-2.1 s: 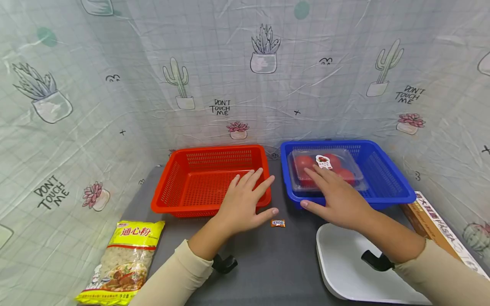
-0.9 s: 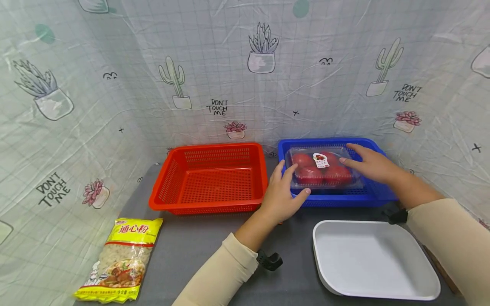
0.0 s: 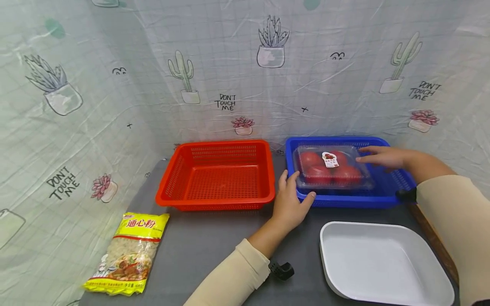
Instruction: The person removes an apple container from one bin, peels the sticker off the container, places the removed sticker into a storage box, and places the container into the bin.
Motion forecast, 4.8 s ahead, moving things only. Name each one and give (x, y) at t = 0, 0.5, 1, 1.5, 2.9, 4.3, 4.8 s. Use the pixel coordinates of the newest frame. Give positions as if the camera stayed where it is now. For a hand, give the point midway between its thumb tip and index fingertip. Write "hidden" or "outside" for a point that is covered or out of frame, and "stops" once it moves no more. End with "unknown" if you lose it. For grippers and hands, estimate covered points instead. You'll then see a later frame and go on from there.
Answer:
left hand: (305, 181) (304, 182) (305, 183) (305, 183) (305, 181) (302, 175) (293, 168)
right hand: (360, 156) (357, 154) (356, 158) (352, 158) (354, 146) unknown

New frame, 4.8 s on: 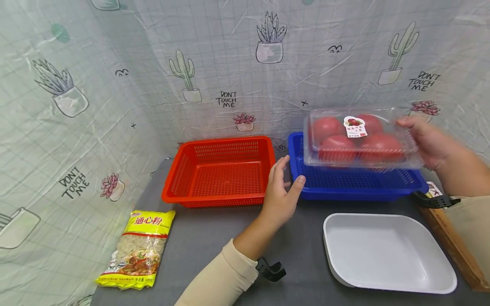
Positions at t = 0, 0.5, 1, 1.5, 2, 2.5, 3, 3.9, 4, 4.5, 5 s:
clear plastic container of red fruit: hidden hidden (304, 173) (266, 197) (232, 222) (218, 243) (217, 258) (220, 263) stops
white fruit label sticker: hidden hidden (302, 160) (261, 183) (230, 208) (214, 228) (215, 244) (217, 253) stops
left hand: (295, 165) (273, 163) (246, 168) (208, 188) (179, 211) (165, 229) (168, 239) (176, 245) (176, 245) (174, 242) (191, 245)

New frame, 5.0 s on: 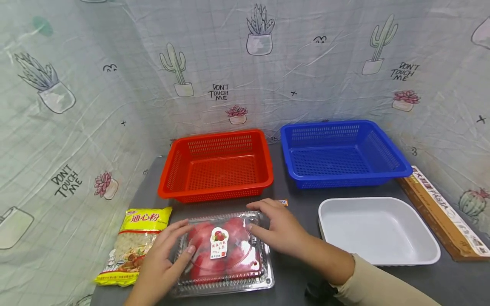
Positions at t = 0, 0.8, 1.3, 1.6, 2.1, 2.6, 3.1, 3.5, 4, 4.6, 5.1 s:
white fruit label sticker: (219, 243) (219, 243) (218, 244) (218, 245) (218, 247) (218, 248) (241, 241) (265, 233) (334, 230) (373, 239) (366, 236)
left hand: (193, 237) (204, 243) stops
right hand: (245, 219) (217, 240) (216, 243) (218, 244) (211, 237) (209, 234) (212, 232) (264, 221) (331, 222) (373, 232) (366, 230)

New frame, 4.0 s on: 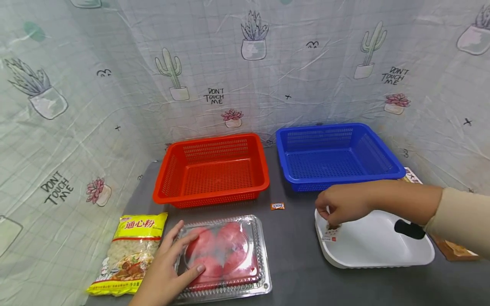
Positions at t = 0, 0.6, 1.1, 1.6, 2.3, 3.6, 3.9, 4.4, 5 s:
clear plastic container of red fruit: (220, 258) (220, 258) (220, 258) (220, 258) (220, 258) (218, 258) (218, 258) (222, 255) (231, 252)
white fruit label sticker: (331, 231) (369, 240) (362, 236) stops
left hand: (202, 250) (201, 250) (201, 249) (200, 249) (192, 246) (182, 234) (172, 216) (163, 200) (162, 194)
right hand: (328, 224) (369, 233) (362, 232) (350, 225) (269, 213) (245, 230) (245, 230) (249, 228) (259, 222)

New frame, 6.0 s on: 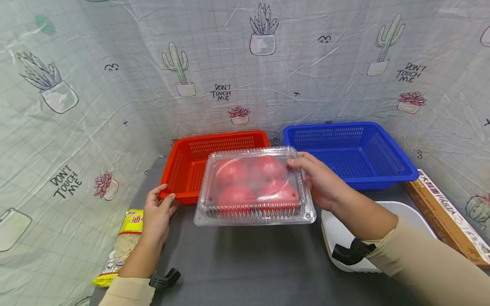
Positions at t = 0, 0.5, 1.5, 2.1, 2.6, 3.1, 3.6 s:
clear plastic container of red fruit: (254, 185) (242, 158) (211, 153) (208, 159) (208, 160) (210, 160) (212, 163)
right hand: (288, 159) (270, 133) (230, 130) (226, 136) (226, 137) (228, 143) (232, 145)

